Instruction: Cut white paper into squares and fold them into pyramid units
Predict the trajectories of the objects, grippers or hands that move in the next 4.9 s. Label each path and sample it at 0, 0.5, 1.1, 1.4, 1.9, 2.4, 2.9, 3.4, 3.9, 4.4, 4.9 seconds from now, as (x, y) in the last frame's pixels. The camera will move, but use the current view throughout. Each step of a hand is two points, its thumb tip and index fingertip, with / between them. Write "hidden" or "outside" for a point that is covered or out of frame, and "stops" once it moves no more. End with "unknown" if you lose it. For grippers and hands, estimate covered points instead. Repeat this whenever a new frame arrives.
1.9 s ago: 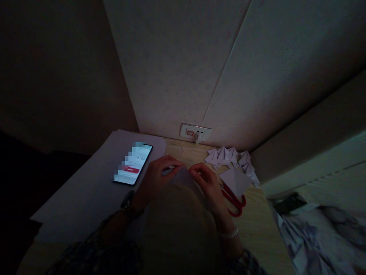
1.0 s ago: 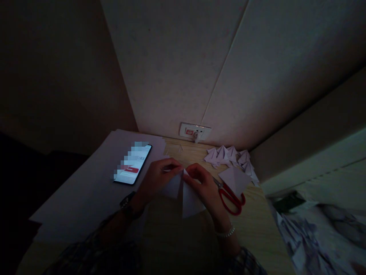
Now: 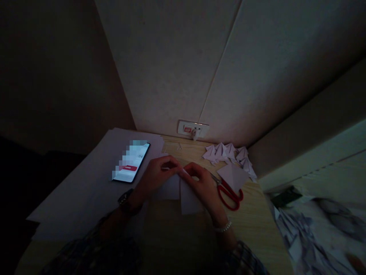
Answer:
folded white paper sheet: (181, 191) (179, 186) (177, 186) (180, 191) (185, 192) (186, 191) (184, 197) (181, 199) (181, 191) (181, 189) (180, 181)
left hand: (182, 168)/(179, 169) (181, 166)/(177, 167) (181, 168)/(179, 168) (183, 169)/(180, 170) (182, 168)/(181, 168) (185, 174)/(180, 171) (185, 175)/(182, 168) (186, 178)/(185, 167) (182, 169)/(178, 165) (182, 174)/(180, 170) (182, 171)/(177, 166)
right hand: (179, 171)/(181, 176) (179, 176)/(183, 178) (179, 179)/(184, 181) (183, 172)/(183, 178) (185, 171)/(187, 174) (184, 174)/(186, 176) (184, 172)/(187, 175) (184, 171)/(185, 173) (179, 176)/(182, 180) (179, 176)/(181, 183) (184, 177)/(189, 179)

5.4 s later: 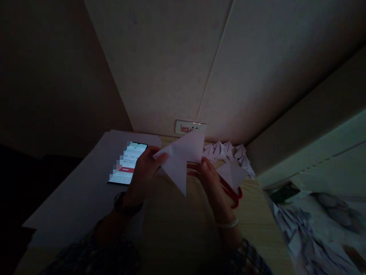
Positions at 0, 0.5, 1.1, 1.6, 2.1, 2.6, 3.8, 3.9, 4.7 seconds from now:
folded white paper sheet: (181, 159) (189, 164) (188, 158) (185, 157) (186, 160) (187, 164) (192, 162) (193, 162) (195, 159)
left hand: (169, 154)/(162, 153) (182, 169)/(176, 161) (180, 168)/(179, 164) (182, 165)/(179, 166) (184, 168)/(180, 169) (185, 172)/(180, 173) (183, 171)/(181, 170) (183, 171)/(180, 168) (178, 165)/(176, 166)
right hand: (199, 161)/(193, 160) (195, 161)/(200, 167) (188, 165)/(191, 169) (185, 167)/(189, 172) (190, 163)/(192, 172) (191, 163)/(195, 166) (194, 162)/(195, 171) (195, 161)/(196, 170) (197, 161)/(196, 167)

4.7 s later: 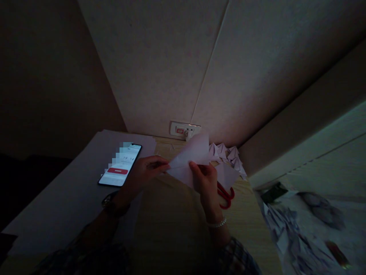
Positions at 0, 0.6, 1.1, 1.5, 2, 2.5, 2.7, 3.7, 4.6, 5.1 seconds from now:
folded white paper sheet: (188, 160) (185, 163) (184, 163) (184, 161) (180, 164) (170, 169) (167, 172) (183, 161) (180, 183) (176, 167)
left hand: (171, 167)/(170, 168) (174, 169)/(174, 168) (173, 170)/(172, 170) (174, 170)/(171, 171) (170, 164)/(166, 171) (165, 159)/(161, 164) (162, 157)/(160, 159) (164, 157)/(166, 157) (168, 160)/(168, 165) (161, 157)/(158, 150)
right hand: (190, 162)/(189, 169) (190, 162)/(193, 165) (187, 163)/(190, 164) (182, 165)/(182, 171) (178, 169)/(179, 173) (170, 174)/(173, 181) (167, 177)/(170, 185) (182, 165)/(183, 176) (187, 176)/(180, 177) (209, 157)/(192, 154)

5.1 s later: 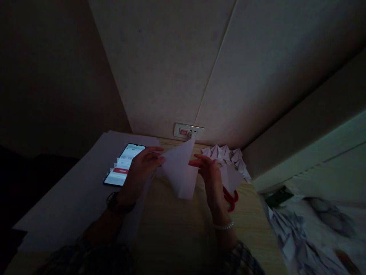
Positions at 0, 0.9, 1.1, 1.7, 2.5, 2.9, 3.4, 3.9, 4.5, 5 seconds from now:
folded white paper sheet: (180, 168) (187, 165) (190, 164) (197, 162) (177, 162) (174, 155) (184, 187) (180, 172) stops
left hand: (166, 158)/(162, 151) (182, 175)/(179, 177) (183, 174)/(181, 175) (184, 186)/(185, 177) (173, 161)/(172, 159) (172, 165)/(169, 160) (179, 186)/(184, 176) (179, 176)/(177, 166) (179, 171)/(173, 164) (179, 175)/(175, 166)
right hand: (213, 159)/(196, 156) (190, 165)/(194, 172) (193, 164)/(199, 174) (199, 162)/(204, 174) (182, 170)/(183, 167) (185, 171)/(185, 167) (192, 172)/(190, 175) (207, 159)/(199, 159) (184, 170)/(183, 175) (186, 169)/(186, 177)

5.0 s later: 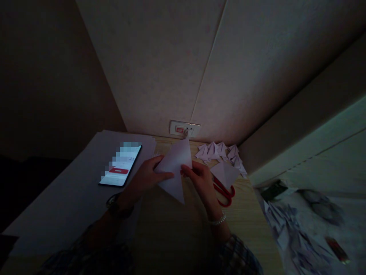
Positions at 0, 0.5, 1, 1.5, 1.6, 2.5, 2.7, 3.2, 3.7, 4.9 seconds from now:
folded white paper sheet: (175, 167) (175, 167) (175, 164) (175, 166) (173, 167) (164, 179) (175, 168) (180, 163) (174, 171) (177, 164)
left hand: (175, 173)/(172, 164) (176, 172)/(172, 160) (175, 167)/(170, 161) (173, 168)/(171, 166) (172, 167)/(169, 164) (159, 154)/(156, 160) (169, 161)/(167, 161) (166, 161)/(167, 166) (169, 164)/(166, 170) (172, 170)/(170, 164)
right hand: (182, 166)/(182, 174) (182, 166)/(182, 173) (178, 169)/(178, 170) (175, 170)/(175, 169) (174, 172)/(175, 170) (167, 181)/(168, 180) (176, 170)/(177, 169) (182, 165)/(184, 164) (174, 171)/(175, 170) (183, 164)/(184, 172)

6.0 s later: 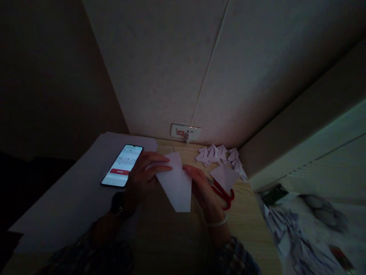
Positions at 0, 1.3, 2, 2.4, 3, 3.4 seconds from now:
folded white paper sheet: (176, 182) (168, 155) (169, 153) (169, 151) (175, 156) (176, 157)
left hand: (162, 166)/(171, 169) (167, 160)/(163, 158) (161, 157)/(159, 157) (162, 155)/(160, 154) (166, 160)/(164, 159) (167, 161)/(166, 158)
right hand: (185, 167)/(181, 176) (223, 183)/(220, 185) (213, 202)/(214, 193) (219, 194)/(219, 201) (210, 189)/(213, 205) (209, 188)/(214, 205)

